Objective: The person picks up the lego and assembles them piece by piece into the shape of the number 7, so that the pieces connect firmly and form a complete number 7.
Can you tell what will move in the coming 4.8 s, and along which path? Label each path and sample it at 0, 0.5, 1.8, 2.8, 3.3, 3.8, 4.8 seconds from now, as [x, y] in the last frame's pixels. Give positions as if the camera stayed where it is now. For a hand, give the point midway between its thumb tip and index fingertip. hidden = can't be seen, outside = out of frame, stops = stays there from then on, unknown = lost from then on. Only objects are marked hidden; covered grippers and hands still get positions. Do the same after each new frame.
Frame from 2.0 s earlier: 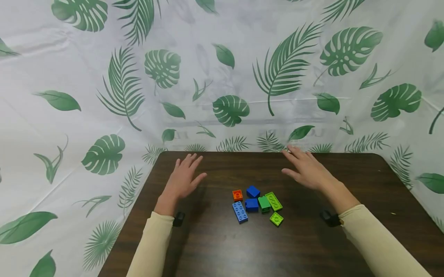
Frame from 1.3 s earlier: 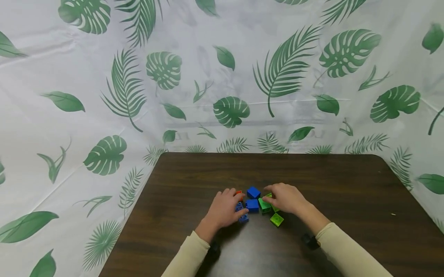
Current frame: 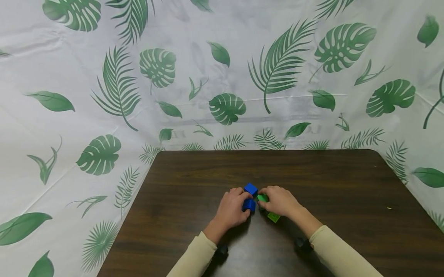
green square brick: [262, 199] [261, 193] [249, 199] stops
right hand: [260, 198] [262, 193] [252, 203] [252, 203] [252, 202] [253, 185] [256, 181]

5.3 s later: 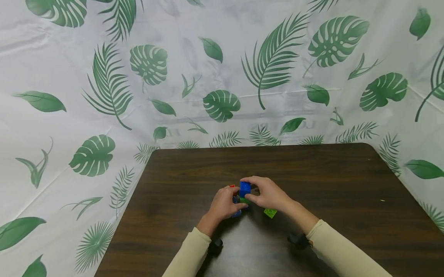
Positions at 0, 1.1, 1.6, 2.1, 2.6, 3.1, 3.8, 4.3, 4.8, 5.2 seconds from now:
long lime green plate: [268, 197] [268, 197] [268, 197] [268, 197] [265, 193] [268, 193] [259, 176] [244, 182] [240, 187] [239, 187]
right hand: [245, 189] [245, 191] [245, 191] [259, 180] [270, 195] [273, 195] [262, 182] [248, 187] [246, 192] [246, 192]

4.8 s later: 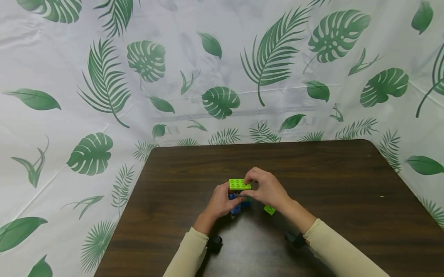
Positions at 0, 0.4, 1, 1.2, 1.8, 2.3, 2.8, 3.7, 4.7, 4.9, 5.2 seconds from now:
small lime green square plate: [270, 209] [270, 209] [270, 209] [270, 209] [270, 209] [270, 209] [269, 206] [234, 212] [224, 186] stops
long light blue brick: [235, 207] [235, 207] [235, 207] [235, 207] [235, 207] [235, 207] [235, 207] [235, 207] [234, 214] [236, 217] [234, 223]
left hand: [246, 192] [246, 192] [246, 192] [246, 192] [246, 192] [247, 193] [243, 192] [235, 209] [226, 180] stops
right hand: [245, 190] [246, 190] [246, 190] [246, 190] [246, 189] [256, 185] [266, 209] [234, 214] [243, 222] [246, 223] [243, 226]

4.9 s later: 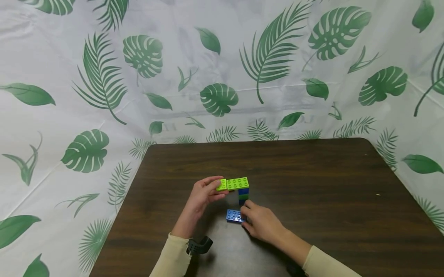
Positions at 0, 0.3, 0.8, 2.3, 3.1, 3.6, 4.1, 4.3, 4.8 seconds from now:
long light blue brick: [234, 216] [232, 223] [230, 180] stops
right hand: [243, 222] [241, 224] [239, 185] [232, 177] [232, 177] [234, 174] [241, 180] [242, 183] [244, 184]

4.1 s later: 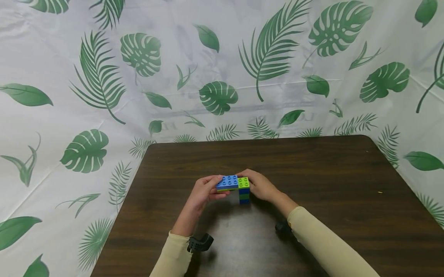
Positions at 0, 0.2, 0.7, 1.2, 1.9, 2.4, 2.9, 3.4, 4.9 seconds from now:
orange square brick: hidden hidden hidden [247, 179] [253, 171] [244, 177] stops
right hand: [241, 179] [242, 182] [244, 183] [249, 181] [255, 172] [244, 178] stops

